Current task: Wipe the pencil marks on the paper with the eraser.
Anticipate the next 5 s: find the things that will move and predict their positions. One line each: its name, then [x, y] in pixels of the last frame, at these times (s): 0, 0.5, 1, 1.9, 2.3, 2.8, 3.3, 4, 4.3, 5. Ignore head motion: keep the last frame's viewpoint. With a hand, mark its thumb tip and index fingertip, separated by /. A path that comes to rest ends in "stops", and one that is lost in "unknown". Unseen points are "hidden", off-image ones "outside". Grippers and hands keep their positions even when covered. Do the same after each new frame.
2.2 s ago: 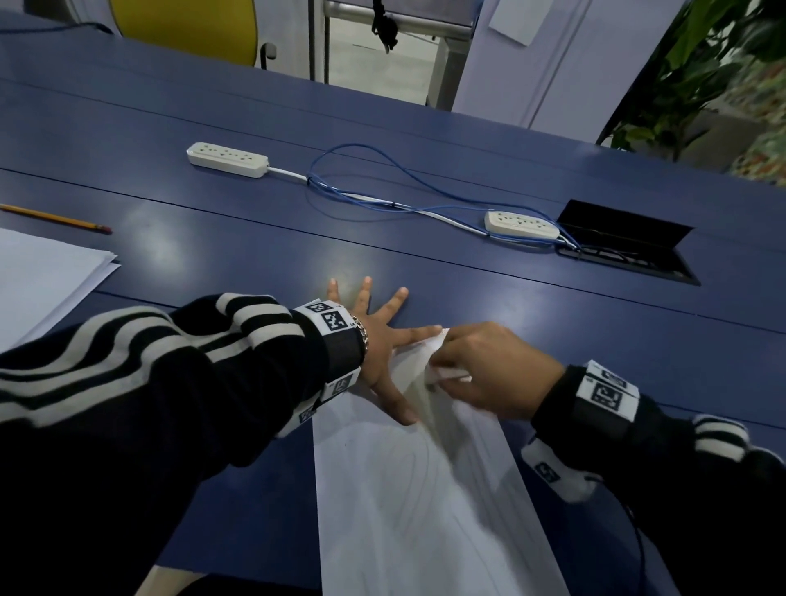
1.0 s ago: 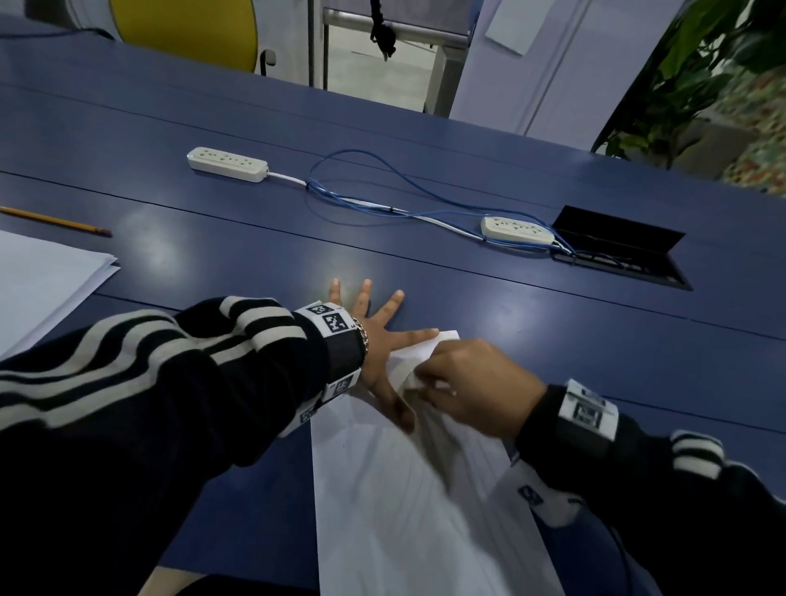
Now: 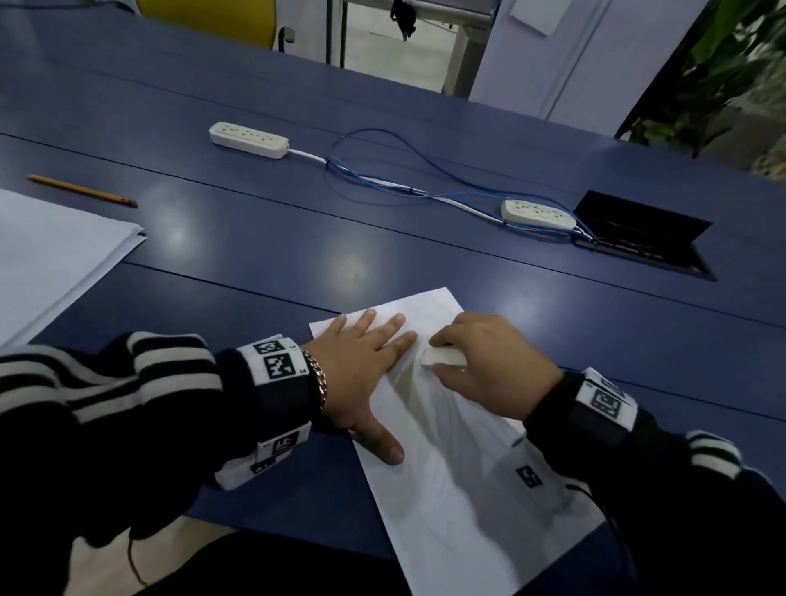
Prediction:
white eraser: [443, 356] [430, 379] [460, 361] [445, 460] [444, 452] [457, 382] [449, 408] [452, 401] [440, 462] [433, 450]
sheet of paper with pencil marks: [448, 433] [446, 436] [449, 433] [444, 433] [442, 433] [439, 438] [440, 436] [437, 431] [436, 418] [433, 420]
left hand: [399, 459]/[412, 326] [397, 464]/[411, 326] [395, 462]/[413, 327] [398, 485]/[427, 346] [398, 486]/[427, 346] [386, 481]/[432, 347] [387, 488]/[431, 346] [397, 481]/[425, 347] [398, 498]/[416, 352] [394, 498]/[418, 351]
right hand: [434, 371]/[432, 349] [424, 396]/[420, 378] [447, 376]/[444, 355] [428, 482]/[425, 468] [430, 469]/[427, 458] [450, 397]/[443, 377] [442, 415]/[443, 406] [439, 416]/[437, 396] [433, 477]/[431, 465] [425, 464]/[421, 455]

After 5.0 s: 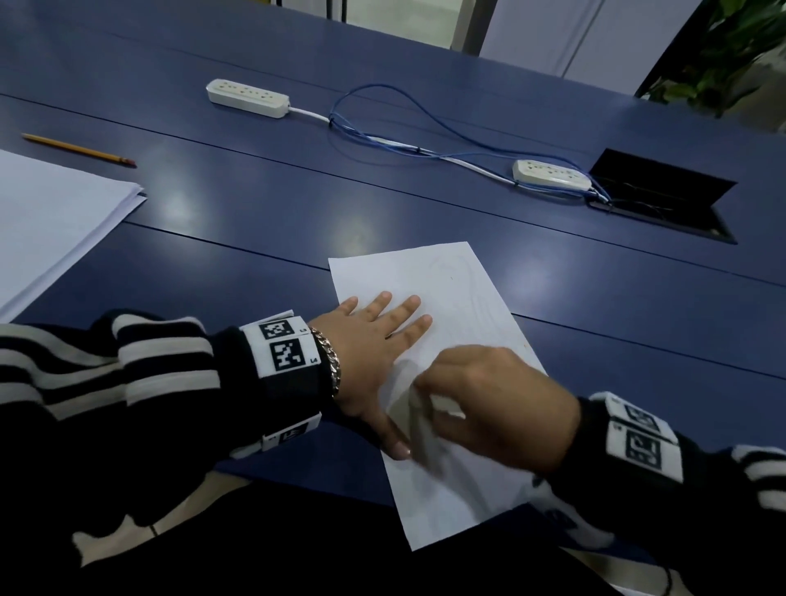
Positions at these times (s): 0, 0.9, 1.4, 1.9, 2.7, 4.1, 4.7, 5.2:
white eraser: [443, 406] [462, 353] [431, 350] [434, 326] [489, 324] [520, 337] [421, 312] [409, 314]
sheet of paper with pencil marks: [442, 379] [435, 386] [438, 386] [439, 386] [435, 382] [509, 395] [482, 410] [479, 404]
left hand: [403, 453]/[426, 312] [401, 405]/[422, 290] [395, 413]/[417, 286] [397, 411]/[416, 285] [381, 403]/[418, 279] [432, 438]/[404, 364] [384, 394]/[395, 280] [386, 395]/[392, 279]
right hand: [435, 419]/[431, 411] [449, 366]/[444, 344] [423, 363]/[420, 360] [432, 335]/[437, 334] [481, 336]/[477, 319] [514, 342]/[509, 330] [413, 323]/[407, 302] [403, 331]/[395, 314]

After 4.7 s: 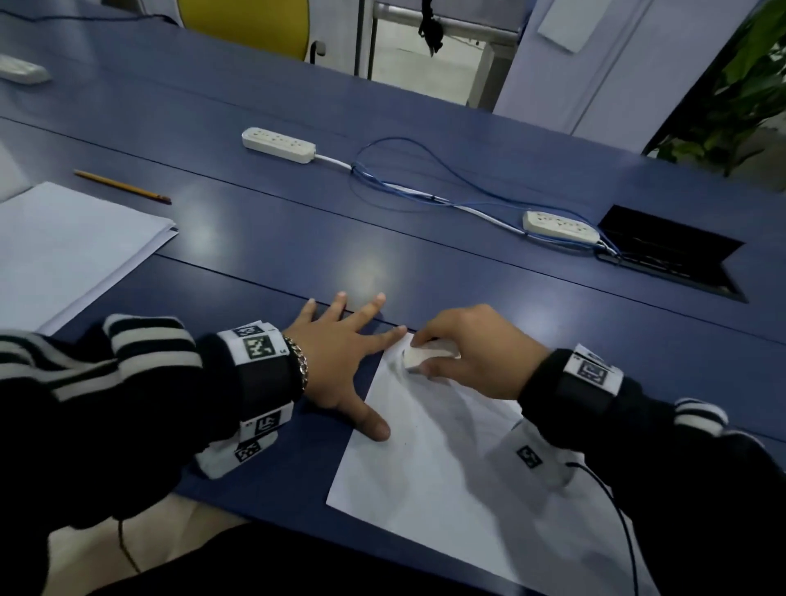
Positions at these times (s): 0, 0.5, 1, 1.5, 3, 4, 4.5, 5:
white eraser: [429, 356] [416, 358] [426, 375] [481, 479] [456, 478] [477, 491] [519, 482] [462, 455]
sheet of paper with pencil marks: [485, 461] [483, 455] [486, 466] [496, 457] [507, 395] [508, 395] [507, 410] [508, 408]
left hand: [387, 437]/[405, 322] [389, 439]/[401, 322] [390, 450]/[403, 322] [396, 421]/[405, 319] [413, 510]/[454, 370] [415, 510]/[456, 370] [422, 504]/[459, 368] [420, 512]/[456, 364]
right hand: [419, 367]/[415, 346] [410, 374]/[402, 356] [420, 393]/[412, 374] [462, 491]/[461, 468] [444, 495]/[439, 482] [470, 512]/[466, 493] [505, 497]/[499, 469] [449, 463]/[466, 464]

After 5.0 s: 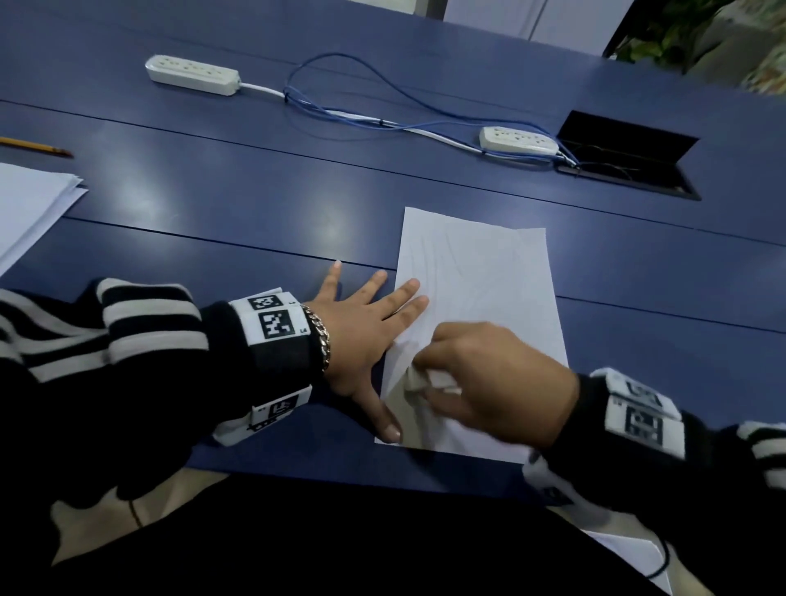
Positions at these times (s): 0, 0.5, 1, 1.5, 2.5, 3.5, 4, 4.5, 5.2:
white eraser: [431, 380] [465, 397] [519, 398] [436, 335] [495, 322] [446, 368] [449, 365] [503, 398] [425, 382]
sheet of paper with pencil marks: [474, 329] [474, 330] [471, 364] [461, 364] [459, 366] [458, 369] [458, 368] [453, 373] [459, 368]
left hand: [397, 439]/[420, 294] [398, 440]/[421, 295] [388, 438]/[414, 317] [392, 429]/[412, 289] [388, 428]/[411, 287] [403, 435]/[417, 290] [405, 436]/[417, 289] [395, 431]/[420, 289] [389, 452]/[395, 296]
right hand: [419, 389]/[437, 388] [453, 419]/[446, 398] [504, 414]/[497, 392] [428, 352]/[422, 329] [480, 342]/[478, 323] [436, 384]/[428, 370] [435, 383]/[426, 368] [491, 415]/[476, 388] [414, 397]/[413, 388]

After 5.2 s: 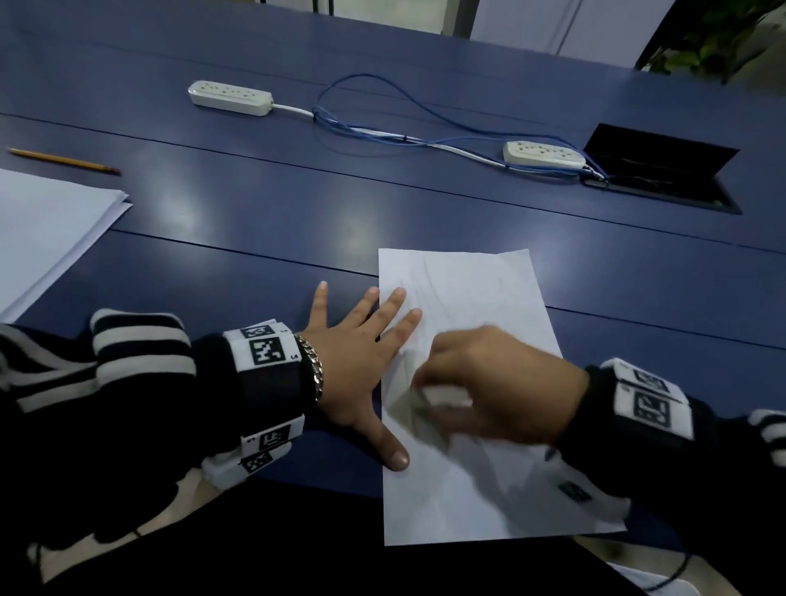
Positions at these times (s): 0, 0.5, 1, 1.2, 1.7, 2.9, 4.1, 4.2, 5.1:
white eraser: [441, 397] [443, 408] [434, 355] [426, 411] [428, 364] [579, 339] [523, 312] [514, 316] [505, 327]
sheet of paper with pencil marks: [476, 383] [476, 384] [477, 394] [476, 393] [474, 392] [473, 395] [457, 395] [457, 394] [463, 388]
left hand: [403, 466]/[413, 309] [405, 468]/[412, 307] [402, 477]/[398, 308] [401, 479]/[398, 308] [400, 478]/[397, 308] [408, 449]/[405, 303] [447, 397]/[493, 286] stops
right hand: [428, 411]/[429, 402] [432, 430]/[429, 423] [427, 375]/[424, 358] [424, 435]/[417, 429] [423, 374]/[424, 366] [555, 347]/[550, 333] [514, 319]/[512, 304] [505, 322]/[506, 310] [490, 337]/[493, 320]

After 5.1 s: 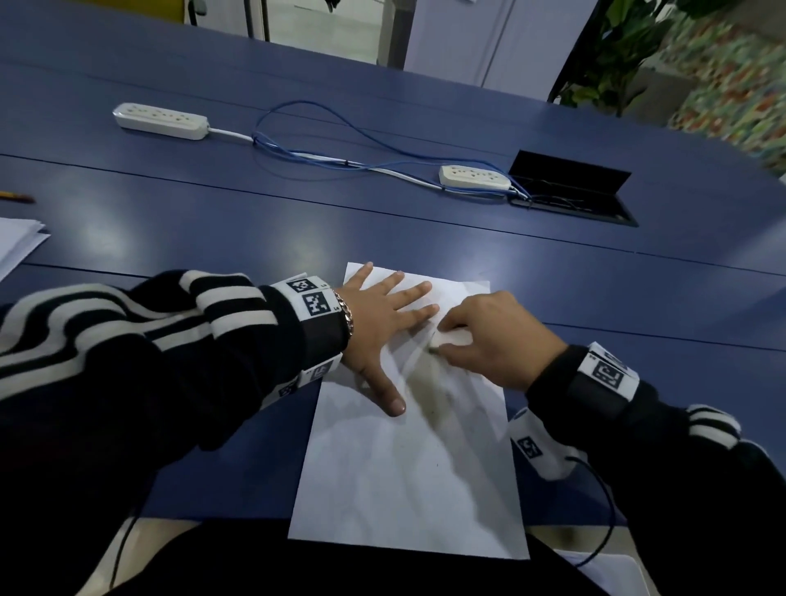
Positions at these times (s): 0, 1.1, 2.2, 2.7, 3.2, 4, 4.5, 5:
white eraser: [450, 338] [428, 393] [417, 403] [414, 356] [420, 394] [436, 314] [405, 293] [399, 318]
sheet of paper with pencil marks: [415, 399] [414, 400] [409, 405] [408, 405] [411, 405] [434, 394] stops
left hand: [401, 409]/[434, 299] [390, 427]/[425, 303] [373, 434]/[406, 305] [377, 434]/[407, 303] [375, 435]/[406, 304] [377, 386]/[372, 279] [373, 393]/[381, 276] [374, 394]/[378, 276]
right hand: [437, 348]/[439, 332] [421, 413]/[417, 411] [411, 421]/[404, 419] [407, 370]/[402, 366] [405, 405]/[410, 402] [430, 328]/[421, 313] [397, 302]/[400, 291] [393, 331]/[388, 322]

